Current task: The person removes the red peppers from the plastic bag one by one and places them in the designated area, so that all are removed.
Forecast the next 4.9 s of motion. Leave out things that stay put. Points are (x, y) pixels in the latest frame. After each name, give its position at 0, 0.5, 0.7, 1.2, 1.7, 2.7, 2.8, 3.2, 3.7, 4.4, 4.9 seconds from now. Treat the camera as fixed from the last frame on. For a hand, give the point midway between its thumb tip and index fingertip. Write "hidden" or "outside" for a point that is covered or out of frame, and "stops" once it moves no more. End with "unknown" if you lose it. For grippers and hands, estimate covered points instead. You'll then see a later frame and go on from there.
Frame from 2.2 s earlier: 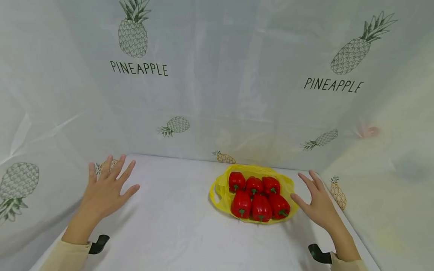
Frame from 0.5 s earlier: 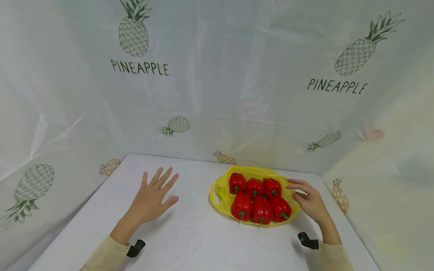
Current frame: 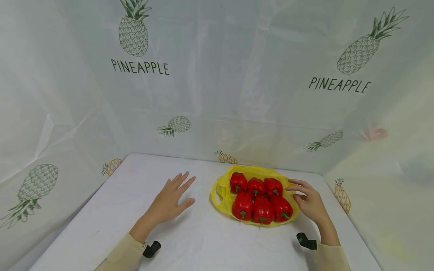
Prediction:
left hand: (194, 191) (217, 198) (222, 199) (234, 202) (239, 206) (238, 205) (238, 206) (238, 205) (243, 202) (246, 205) (246, 205)

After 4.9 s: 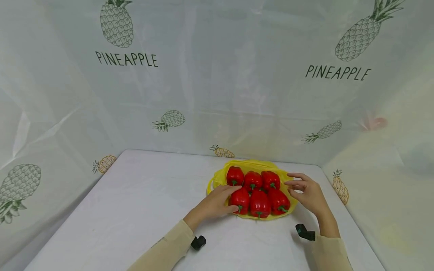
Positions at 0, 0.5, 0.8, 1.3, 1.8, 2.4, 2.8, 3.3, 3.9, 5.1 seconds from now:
red bell pepper: (239, 201) (239, 201) (239, 201) (239, 200) (234, 194) (220, 185) (210, 183) (204, 182) (192, 181) (189, 179)
left hand: (242, 200) (241, 200) (242, 200) (241, 200) (237, 193) (220, 185) (210, 184) (204, 182) (192, 181) (188, 179)

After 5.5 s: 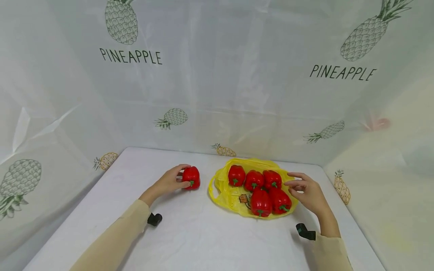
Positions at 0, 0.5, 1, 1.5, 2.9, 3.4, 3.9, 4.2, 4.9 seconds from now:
left hand: (190, 177) (191, 177) (192, 177) (191, 177) (202, 173) (232, 184) (254, 198) (260, 202) (264, 205)

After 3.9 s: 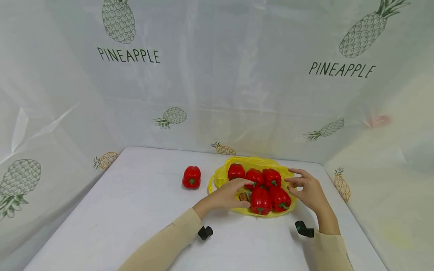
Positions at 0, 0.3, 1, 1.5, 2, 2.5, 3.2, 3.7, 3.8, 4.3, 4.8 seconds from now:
red bell pepper: (261, 201) (261, 201) (261, 202) (260, 203) (254, 196) (228, 188) (196, 171) (172, 165) (169, 167) (166, 172) (166, 174)
left hand: (253, 196) (259, 201) (263, 203) (264, 204) (257, 196) (230, 190) (197, 172) (170, 166) (168, 166) (164, 171) (165, 174)

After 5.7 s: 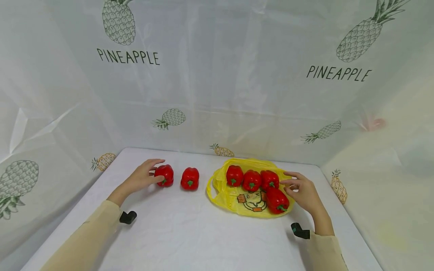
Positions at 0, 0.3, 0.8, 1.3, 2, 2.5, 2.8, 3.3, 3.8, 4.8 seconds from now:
left hand: (163, 170) (166, 167) (189, 169) (220, 181) (257, 197) (271, 204) (273, 205) (275, 206) (276, 205) (281, 204)

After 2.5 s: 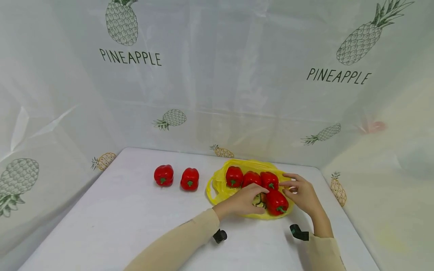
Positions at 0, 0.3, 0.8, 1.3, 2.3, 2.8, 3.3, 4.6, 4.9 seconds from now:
red bell pepper: (277, 202) (277, 202) (277, 202) (277, 203) (276, 203) (272, 205) (263, 204) (175, 163) (158, 158)
left hand: (270, 205) (273, 206) (274, 208) (276, 207) (280, 205) (274, 209) (265, 208) (172, 164) (153, 157)

